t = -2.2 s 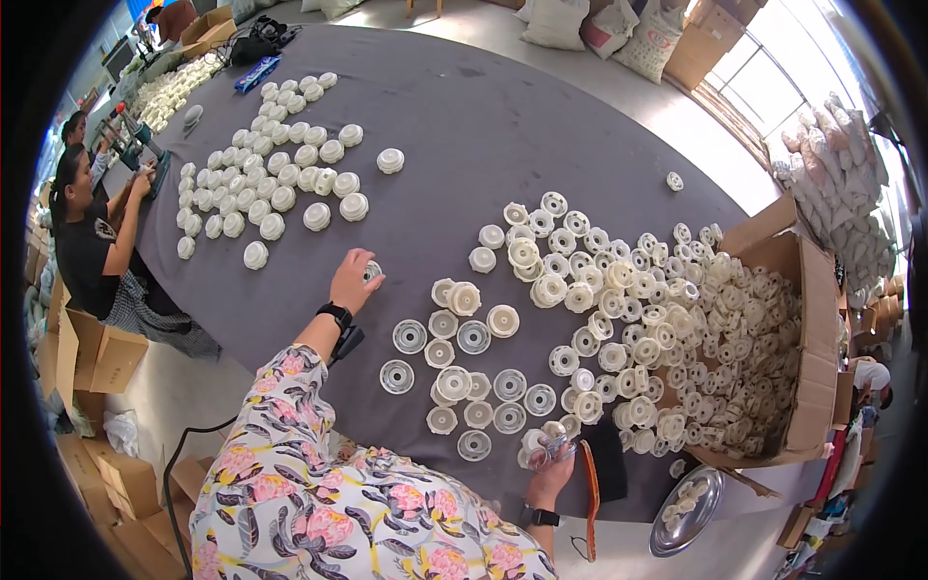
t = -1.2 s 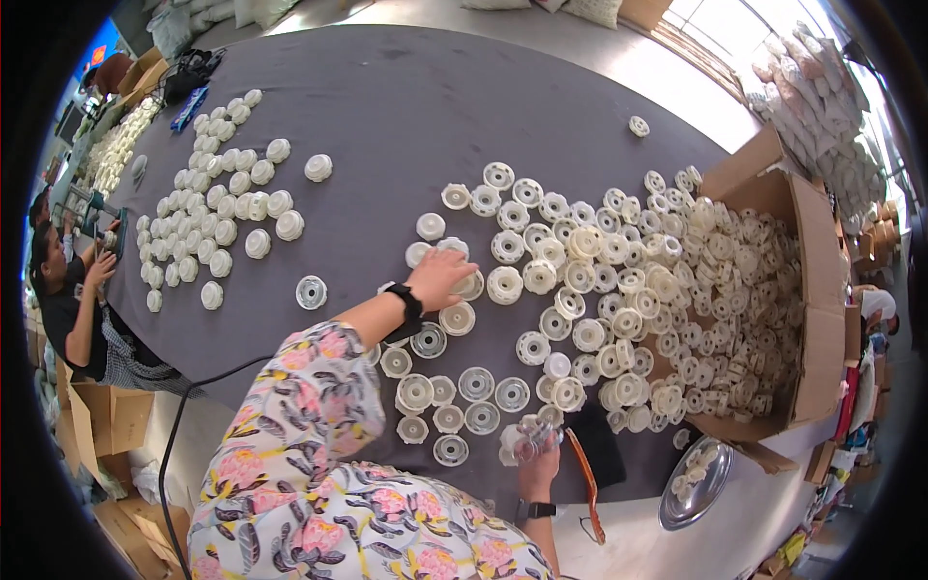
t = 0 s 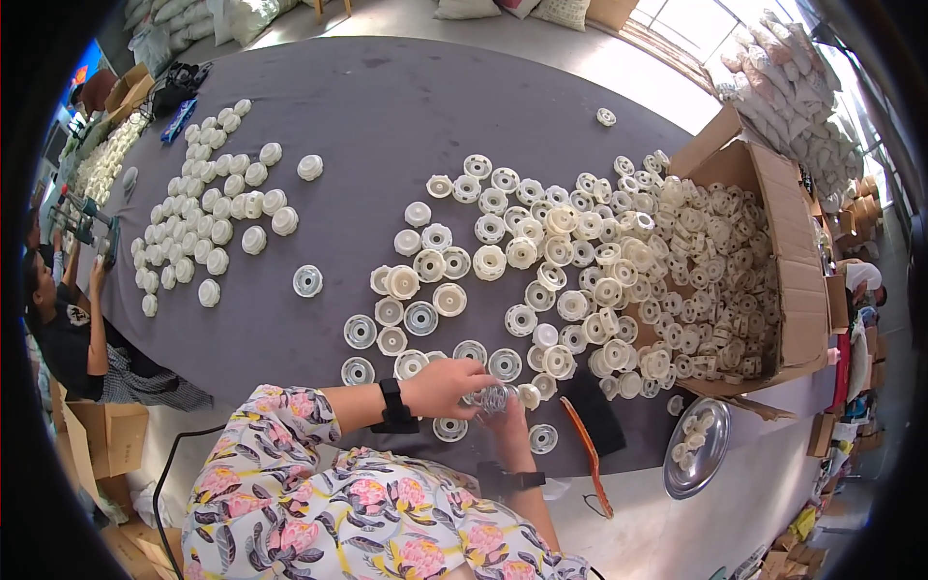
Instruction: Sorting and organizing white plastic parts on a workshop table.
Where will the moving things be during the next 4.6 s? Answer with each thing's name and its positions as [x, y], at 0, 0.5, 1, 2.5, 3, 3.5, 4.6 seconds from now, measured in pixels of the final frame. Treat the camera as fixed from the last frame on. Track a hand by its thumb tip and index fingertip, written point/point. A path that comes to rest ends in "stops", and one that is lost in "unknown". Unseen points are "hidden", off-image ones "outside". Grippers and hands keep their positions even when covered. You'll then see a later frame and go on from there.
small bunch of metal springs: [493, 399] [501, 421] [494, 423] [487, 396] [509, 397] [501, 306] [500, 375]
white plastic disc: [429, 265] [429, 265] [429, 265] hidden hidden [472, 325] [487, 311]
left hand: [476, 411]/[496, 384] [473, 364]/[472, 391] [476, 366]/[472, 345] [455, 258]/[453, 255] [428, 252]/[448, 232] [472, 346]/[480, 310] [500, 379]/[493, 363]
right hand: [513, 394]/[493, 386] [524, 400]/[519, 389] [509, 396]/[491, 393] [511, 385]/[492, 380] [526, 383]/[514, 377] [503, 318]/[504, 292] [512, 368]/[493, 368]

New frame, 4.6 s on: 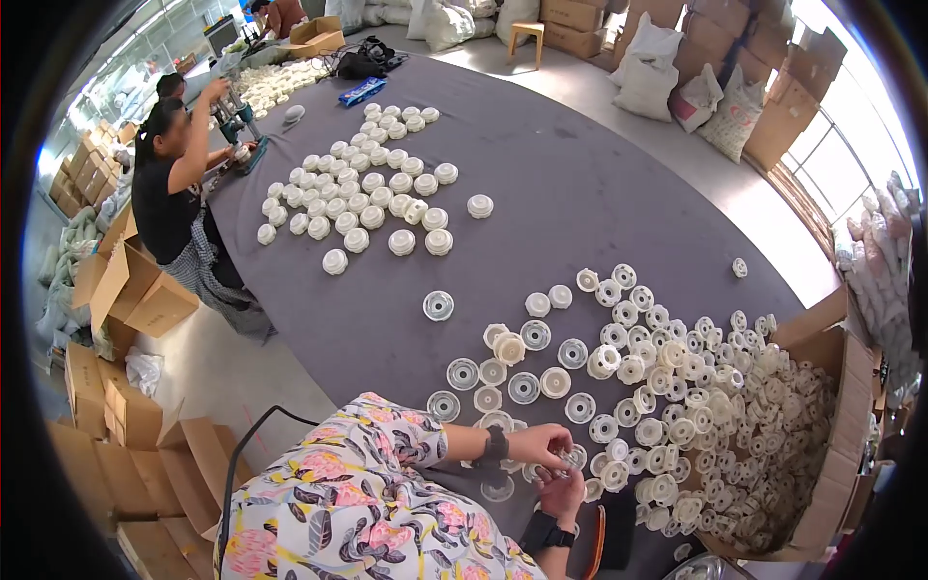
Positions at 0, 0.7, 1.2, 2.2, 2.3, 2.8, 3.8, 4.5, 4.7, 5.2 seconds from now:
small bunch of metal springs: [563, 464] [556, 480] [554, 479] [573, 484] [570, 489] [574, 461] hidden hidden hidden hidden
left hand: [564, 467]/[564, 452] [543, 488]/[564, 469] [556, 470]/[562, 457] [566, 430]/[564, 418] [575, 421]/[580, 396] [573, 474]/[586, 454] [588, 442]/[605, 418] [581, 446]/[596, 427] [578, 468]/[593, 453] [519, 573]/[524, 570]
right hand: [575, 463]/[558, 455] [573, 474]/[555, 468] [572, 477]/[564, 471] [583, 477]/[584, 472] [579, 478]/[579, 473] [580, 464]/[581, 455] [613, 440]/[618, 433] outside outside outside

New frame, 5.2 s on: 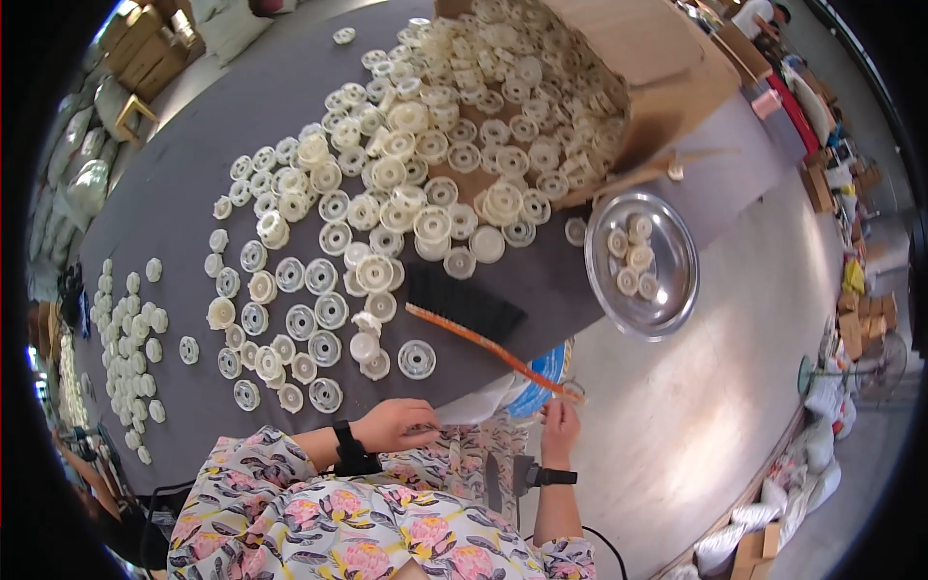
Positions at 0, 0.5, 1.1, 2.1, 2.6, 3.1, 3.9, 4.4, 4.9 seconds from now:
white plastic bag: [481, 402] [484, 401] [471, 421] [482, 455] [481, 466] [476, 463] [475, 386] [472, 421] hidden
large bunch of metal springs: hidden hidden hidden hidden hidden hidden hidden [395, 424] [358, 353]
left hand: [430, 436]/[432, 428] [459, 423]/[459, 402] [503, 384]/[500, 373] [512, 369]/[511, 363] [512, 368]/[512, 364] [503, 368]/[504, 364] [447, 398]/[449, 394] [383, 422]/[386, 392] [342, 366]/[341, 324]
right hand: [551, 403]/[548, 399] [484, 409]/[486, 404] [470, 459]/[472, 453] [468, 476]/[467, 469] [474, 483]/[474, 475] [468, 488]/[468, 482] [492, 461]/[482, 465] [420, 413]/[385, 418] [390, 331]/[352, 335]

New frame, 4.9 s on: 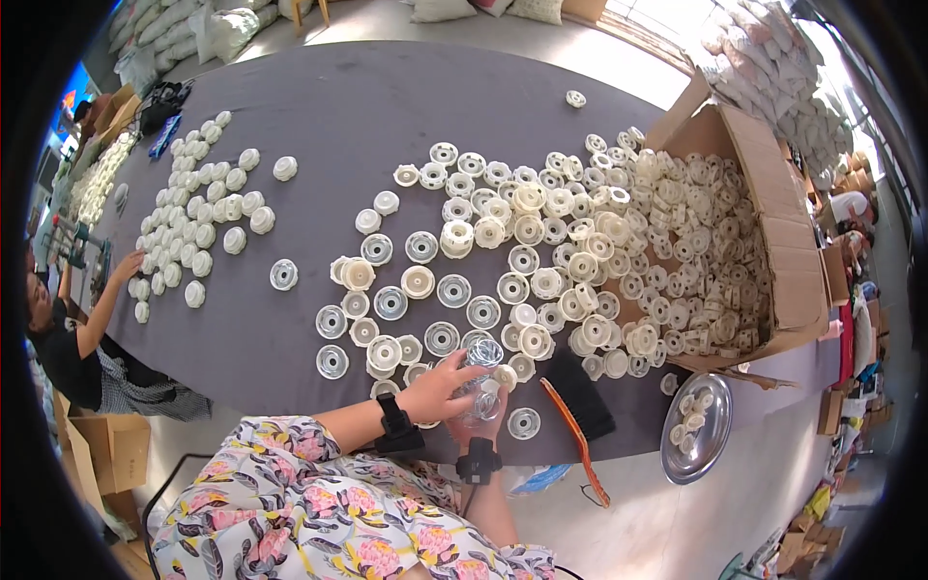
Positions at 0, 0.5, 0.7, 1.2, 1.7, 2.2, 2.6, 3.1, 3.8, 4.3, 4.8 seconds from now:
large bunch of metal springs: [480, 394] [500, 393] [516, 389] [533, 373] [515, 346] [502, 345] [488, 346] [510, 352] [510, 363] [532, 409] [531, 401]
short stack of metal springs: hidden [505, 343] [498, 325] [485, 277] [486, 287] [478, 287] [479, 278] stops
white plastic cap: hidden hidden hidden [398, 144] [398, 144] [398, 144] [398, 144] [393, 153] [470, 215] [463, 326] [460, 327]
left hand: [471, 402]/[488, 368] [499, 352]/[508, 339] [499, 330]/[499, 304] [486, 290]/[488, 276] [488, 289]/[481, 284] [481, 288]/[467, 277] [470, 275]/[469, 272] [389, 173]/[389, 154] [450, 225]/[458, 232] [452, 310]/[444, 307] [425, 267]/[430, 264]
right hand: [509, 389]/[472, 374] [530, 375]/[504, 356] [539, 369]/[513, 351] [559, 356]/[533, 339] [543, 329]/[516, 314] [527, 324]/[498, 310] [512, 325]/[485, 307] [536, 334]/[510, 319] [530, 348]/[509, 331] [560, 395]/[543, 377] [556, 385]/[539, 368]

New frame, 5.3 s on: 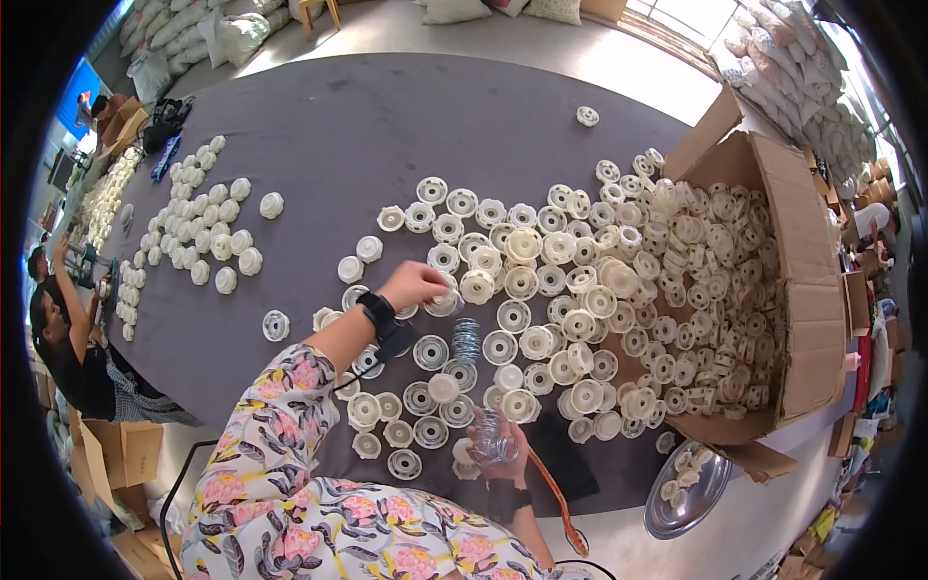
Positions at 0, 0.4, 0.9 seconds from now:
left hand: [448, 290]/[447, 290] [497, 340]/[497, 330] [502, 423]/[516, 405]

